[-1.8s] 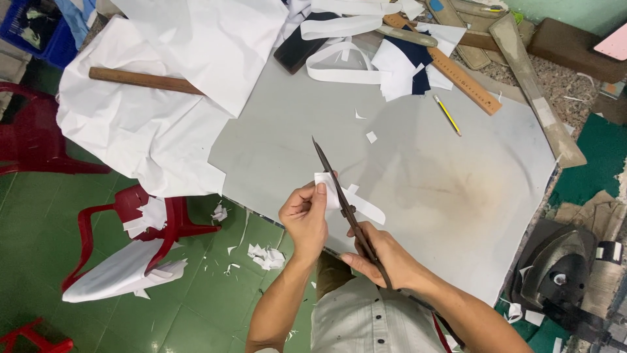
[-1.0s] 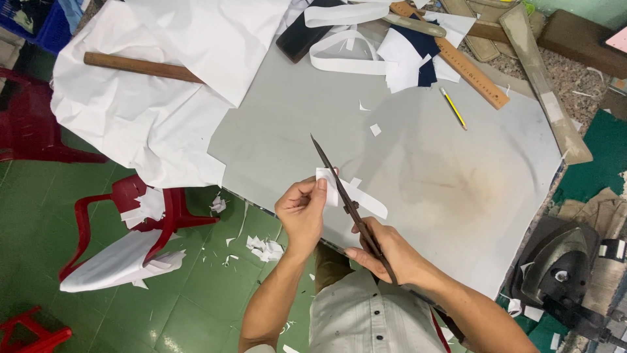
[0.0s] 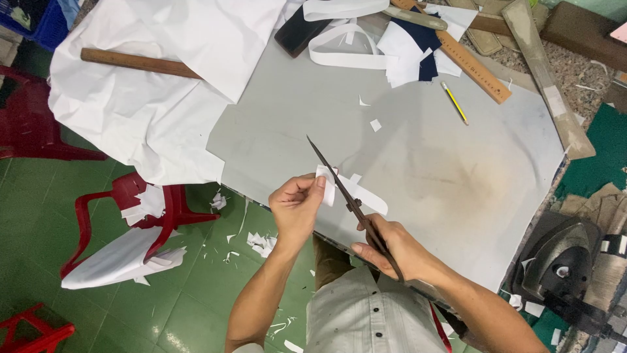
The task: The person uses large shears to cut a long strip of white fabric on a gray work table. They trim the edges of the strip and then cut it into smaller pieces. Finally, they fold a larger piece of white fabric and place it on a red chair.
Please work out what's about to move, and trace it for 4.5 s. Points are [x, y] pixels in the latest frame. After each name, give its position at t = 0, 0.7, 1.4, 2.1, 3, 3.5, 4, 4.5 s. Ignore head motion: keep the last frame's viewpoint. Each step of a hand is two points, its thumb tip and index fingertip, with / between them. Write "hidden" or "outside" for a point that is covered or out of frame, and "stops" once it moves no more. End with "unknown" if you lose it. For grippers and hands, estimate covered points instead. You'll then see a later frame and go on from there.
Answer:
large dark metal shears: [353, 205] [355, 207] [355, 207] [356, 208] [354, 207] [442, 153] [605, 143] [403, 95]
long white fabric strip: [327, 186] [326, 187] [324, 188] [322, 188] [320, 187] [368, 204] [436, 147] [478, 124]
left hand: [319, 180]/[322, 182] [320, 180]/[322, 181] [319, 180]/[320, 182] [321, 179]/[320, 184] [318, 178]/[316, 182] [360, 184]/[371, 182] [303, 153]/[284, 134] [382, 170]/[340, 111]
right hand: [353, 247]/[360, 231] [356, 247]/[362, 233] [357, 247]/[362, 234] [359, 247]/[364, 234] [358, 245]/[366, 236] [385, 211]/[406, 180] [536, 139]/[578, 129] [393, 143]/[418, 117]

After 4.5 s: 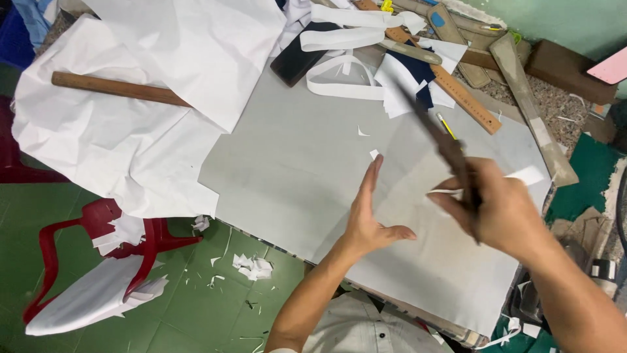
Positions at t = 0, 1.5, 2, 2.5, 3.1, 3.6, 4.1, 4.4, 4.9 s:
large dark metal shears: [447, 149] [385, 180] [388, 171] [385, 166] [398, 214] [400, 235] [415, 251] [393, 231] [387, 221]
long white fabric strip: [519, 177] [318, 166] [315, 163] [315, 162] [313, 160] stops
left hand: [426, 224]/[381, 163] [314, 250]/[310, 237] [349, 215]/[339, 180] [354, 221]/[345, 186] [355, 214]/[341, 183] [354, 212]/[341, 182] stops
right hand: [438, 198]/[463, 172] [381, 209]/[392, 201] [383, 202]/[395, 196] [380, 197]/[396, 190] [406, 246]/[410, 234] [415, 253]/[411, 264] [442, 274]/[444, 270] [404, 253]/[404, 259] [395, 244]/[399, 246]

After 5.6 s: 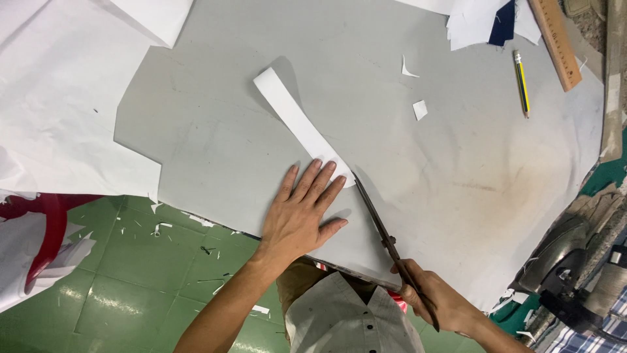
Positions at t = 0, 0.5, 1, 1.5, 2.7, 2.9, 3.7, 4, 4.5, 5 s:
large dark metal shears: [388, 242] [385, 240] [386, 239] [389, 232] [390, 225] [390, 224] [390, 222] [387, 218] [402, 178] [373, 133]
right hand: [396, 283]/[393, 273] [392, 281]/[390, 273] [393, 280]/[393, 275] [402, 274]/[397, 268] [403, 266]/[399, 255] [403, 264]/[401, 255] [407, 264]/[401, 256] [404, 260]/[401, 252] [394, 225]/[407, 206] [351, 188]/[384, 171]

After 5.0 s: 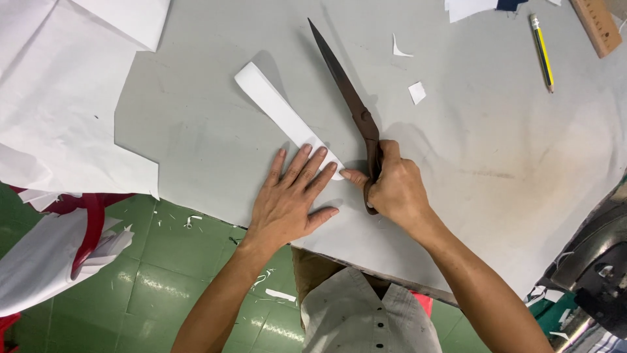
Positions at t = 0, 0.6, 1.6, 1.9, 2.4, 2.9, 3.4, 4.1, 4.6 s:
large dark metal shears: [362, 118] [362, 118] [363, 120] [364, 122] [396, 250] [379, 232] [378, 231] [385, 231] [382, 226]
left hand: [338, 212]/[333, 164] [337, 214]/[331, 166] [331, 212]/[320, 167] [338, 217]/[330, 172] [335, 210]/[327, 168] stops
right hand: [343, 174]/[377, 155] [341, 177]/[375, 155] [342, 178]/[377, 157] [347, 178]/[378, 158] [407, 293]/[407, 281] [389, 275]/[385, 270] [384, 273]/[385, 267] [398, 273]/[394, 266] [391, 269]/[393, 260]

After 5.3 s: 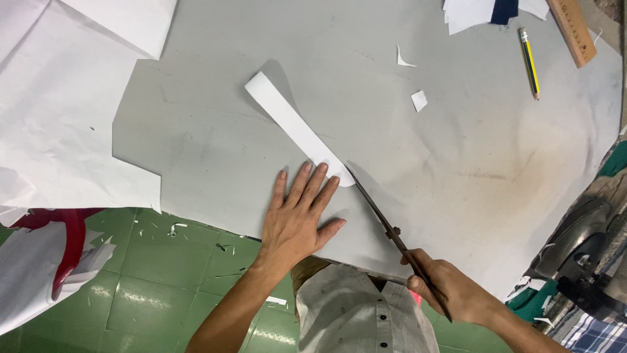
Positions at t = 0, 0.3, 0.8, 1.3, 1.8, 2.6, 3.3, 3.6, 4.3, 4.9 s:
large dark metal shears: [393, 233] [393, 229] [392, 226] [394, 225] [422, 254] [338, 330] [355, 325] [383, 286] [277, 245] [233, 219]
long white fabric strip: [298, 128] [299, 131] [299, 132] [302, 132] [279, 142] [317, 196] [261, 265] [365, 200] [389, 169] [389, 161]
left hand: [344, 221]/[334, 177] [345, 220]/[329, 175] [346, 222]/[330, 176] [346, 223]/[332, 177] [310, 189]/[326, 163] [311, 207]/[311, 204] [249, 263]/[248, 258] [380, 156]/[386, 167] [356, 165]/[387, 168] [344, 175]/[369, 173]
right hand: [407, 274]/[404, 267] [410, 273]/[404, 260] [406, 267]/[403, 258] [411, 271]/[407, 259] [397, 299]/[396, 282] [285, 331]/[302, 321] [301, 304]/[327, 319] [326, 260]/[351, 274] [235, 246]/[240, 243] [189, 240]/[193, 233]

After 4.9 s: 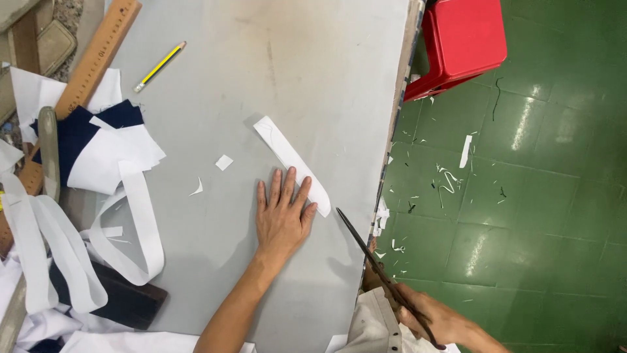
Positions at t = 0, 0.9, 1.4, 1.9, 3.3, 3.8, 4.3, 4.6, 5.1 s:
large dark metal shears: [378, 269] [354, 245] [354, 247] [355, 248] [359, 242] [363, 242] [362, 241] [392, 236] [416, 188]
long white fabric strip: [293, 164] [297, 162] [298, 163] [299, 162] [299, 162] [299, 162] [297, 163] [306, 171] [306, 171]
left hand: [317, 205]/[309, 179] [313, 202]/[308, 180] [312, 201]/[307, 179] [313, 202]/[308, 180] [314, 201]/[309, 180] [315, 201]/[309, 180] [312, 203]/[307, 181] [309, 209]/[289, 184] [294, 182]/[256, 172]
right hand: [398, 311]/[395, 297] [359, 282]/[360, 272] [360, 285]/[358, 277] [358, 285]/[363, 276] [367, 278]/[372, 273] [371, 280]/[372, 271] [372, 280]/[373, 272] [396, 279]/[397, 261] [428, 235]/[430, 208]

